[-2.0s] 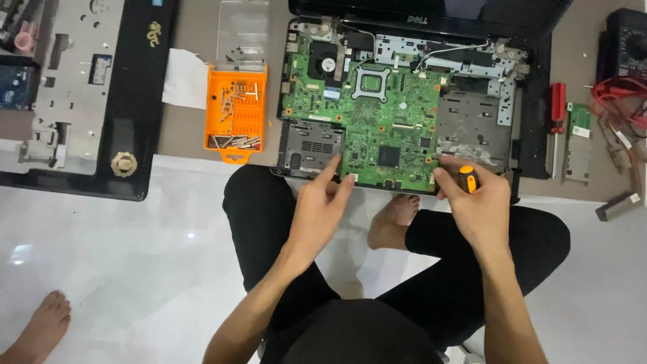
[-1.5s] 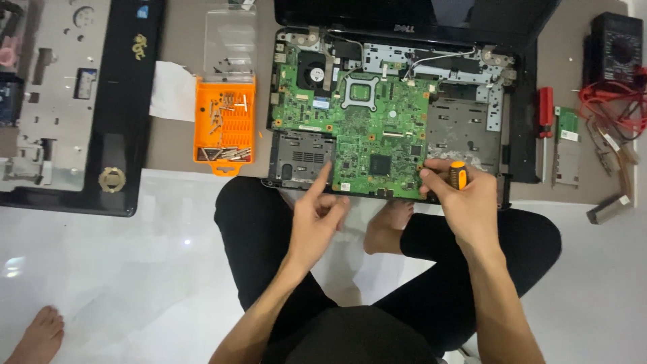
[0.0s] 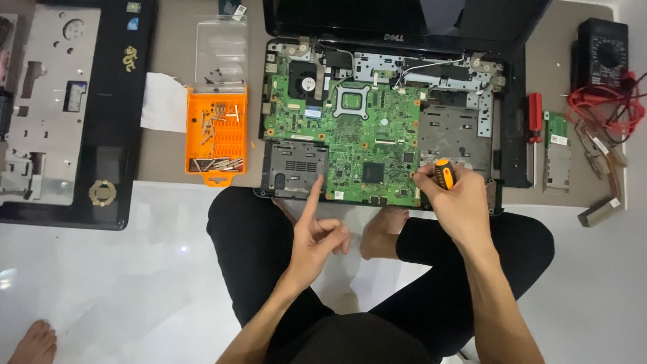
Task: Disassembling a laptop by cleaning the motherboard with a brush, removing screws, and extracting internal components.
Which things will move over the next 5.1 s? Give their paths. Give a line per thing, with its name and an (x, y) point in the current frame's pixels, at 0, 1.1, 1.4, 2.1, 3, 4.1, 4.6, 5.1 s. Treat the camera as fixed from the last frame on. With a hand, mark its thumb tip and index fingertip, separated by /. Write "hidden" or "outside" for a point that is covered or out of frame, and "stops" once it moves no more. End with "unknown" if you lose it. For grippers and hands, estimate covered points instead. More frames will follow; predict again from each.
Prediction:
orange and black screwdriver: (445, 175) (458, 185) (460, 184) (471, 165) (468, 121) (462, 126) (449, 113) (453, 112)
green laptop motherboard: (358, 133) (376, 124) stops
left hand: (347, 230)/(323, 177) (339, 210)/(327, 176) (340, 210)/(325, 176) (341, 212)/(327, 178) (340, 212)/(327, 179) (340, 210)/(322, 178) (428, 139)/(439, 96) (442, 130)/(453, 112)
right hand: (416, 180)/(418, 179) (427, 185)/(426, 177) (431, 186)/(428, 176) (449, 166)/(446, 163) (473, 114)/(475, 109) (447, 127)/(465, 112) (443, 126)/(453, 93) (448, 109)/(456, 93)

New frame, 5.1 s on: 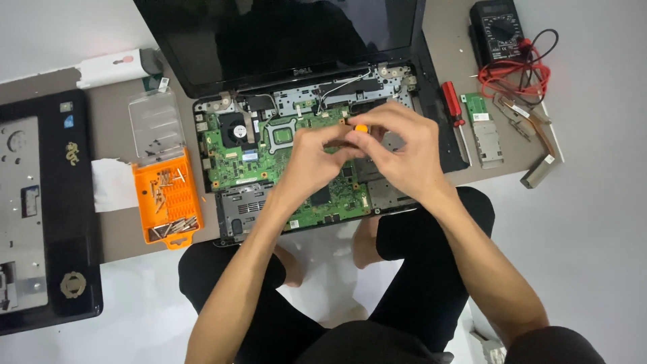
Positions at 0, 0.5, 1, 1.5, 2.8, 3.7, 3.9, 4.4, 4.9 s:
left hand: (361, 147)/(365, 129) (359, 155)/(367, 120) (365, 145)/(356, 126) (354, 145)/(356, 123) (358, 147)/(363, 120) (348, 144)/(354, 129) (357, 145)/(350, 129) (352, 146)/(352, 124) (348, 144)/(354, 121)
right hand: (350, 133)/(350, 119) (352, 139)/(354, 130) (349, 125)/(354, 113) (351, 123)/(339, 119) (361, 122)/(352, 114) (354, 126)/(334, 112) (341, 131)/(338, 108) (359, 121)/(341, 110) (358, 125)/(346, 112)

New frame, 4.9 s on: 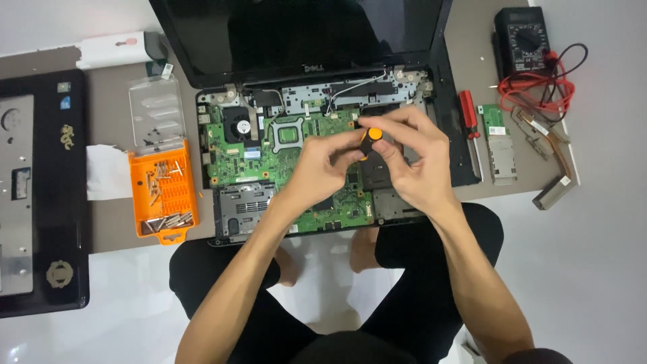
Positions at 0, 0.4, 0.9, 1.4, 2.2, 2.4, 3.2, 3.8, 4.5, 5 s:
left hand: (362, 155)/(370, 131) (368, 157)/(366, 135) (366, 160)/(368, 136) (364, 156)/(364, 129) (375, 154)/(371, 134) (375, 162)/(373, 128) (362, 150)/(372, 126) (358, 150)/(369, 131) (362, 153)/(370, 135) (356, 153)/(371, 128)
right hand: (375, 135)/(363, 122) (360, 145)/(368, 128) (358, 149)/(361, 131) (368, 140)/(356, 123) (354, 150)/(361, 130) (360, 144)/(355, 135) (369, 134)/(362, 119) (369, 133)/(357, 119) (375, 132)/(358, 111) (371, 132)/(362, 112)

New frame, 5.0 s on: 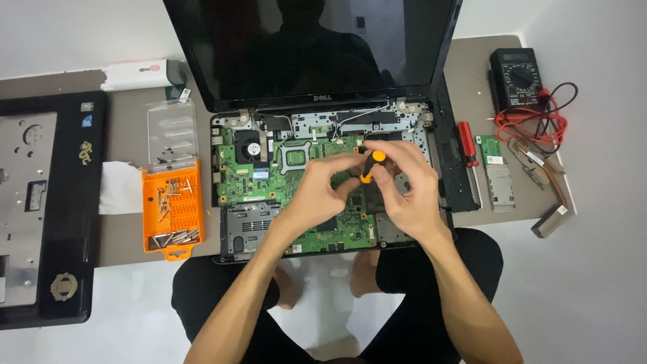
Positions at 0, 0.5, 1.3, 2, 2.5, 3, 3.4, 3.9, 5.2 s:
orange and black screwdriver: (372, 166) (399, 156) (418, 147) (348, 173) (371, 157) (377, 153) (394, 168) (391, 174) (381, 177)
left hand: (359, 181)/(374, 158) (351, 174)/(367, 158) (354, 177)/(360, 170) (137, 179)/(138, 179) (144, 176)/(144, 171) (141, 173)/(142, 170) (271, 214)/(275, 209) (353, 217)/(362, 205) (275, 200)/(276, 204)
right hand: (374, 161)/(367, 142) (413, 145)/(410, 122) (448, 134)/(443, 117) (363, 158)/(361, 140) (387, 144)/(386, 126) (396, 138)/(392, 123) (408, 135)/(389, 132) (365, 175)/(369, 165) (361, 181)/(360, 186)

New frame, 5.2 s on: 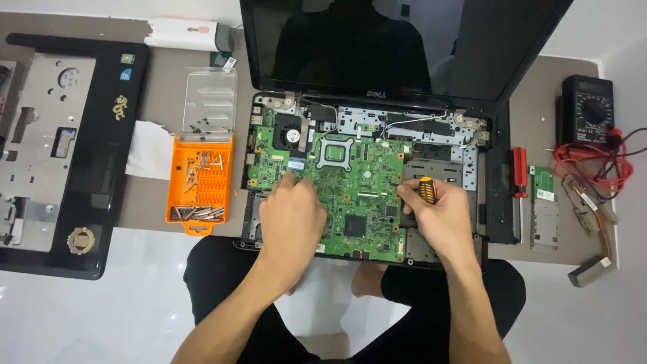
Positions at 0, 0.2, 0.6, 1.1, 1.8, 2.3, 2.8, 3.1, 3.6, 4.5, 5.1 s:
orange and black screwdriver: (427, 191) (427, 190) (427, 192) (426, 193) (443, 179) (408, 140) (402, 142) (399, 145) (405, 145) (394, 149) (397, 150)
left hand: (310, 192)/(308, 195) (309, 192)/(308, 195) (298, 188)/(302, 187) (269, 168)/(274, 168) (283, 172)/(287, 169) (296, 168)/(295, 170) (298, 166)/(296, 172) (301, 167)/(299, 172) (301, 167)/(299, 174) (304, 169)/(302, 174) (307, 170)/(304, 174)
right hand: (404, 190)/(401, 194) (404, 190)/(402, 194) (404, 190)/(401, 193) (403, 191)/(403, 194) (417, 172)/(418, 173) (394, 146)/(394, 145) (398, 152)/(406, 153) (398, 154)/(405, 154) (401, 152)/(403, 147) (402, 156)/(406, 146) (402, 157)/(403, 142)

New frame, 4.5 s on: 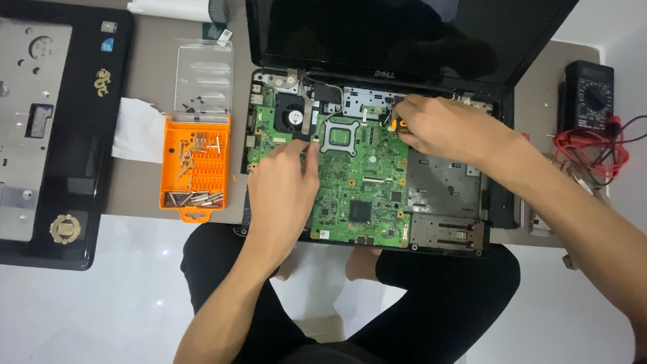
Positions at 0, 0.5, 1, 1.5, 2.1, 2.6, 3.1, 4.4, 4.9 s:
orange and black screwdriver: (399, 125) (401, 126) (406, 123) (392, 124) (410, 113) (404, 112) (407, 115) (414, 134) (408, 134)
left hand: (309, 143)/(306, 149) (312, 144)/(307, 150) (313, 145)/(308, 152) (313, 143)/(308, 151) (317, 146)/(314, 153) (319, 146)/(315, 152) (320, 144)/(317, 151) (371, 119)/(374, 122) (370, 124)/(370, 125)
right hand: (407, 132)/(411, 122) (406, 133)/(407, 118) (407, 131)/(409, 124) (401, 131)/(408, 124) (397, 121)/(406, 131) (393, 121)/(401, 126) (398, 117)/(403, 119) (399, 137)/(399, 124) (395, 139)/(399, 126)

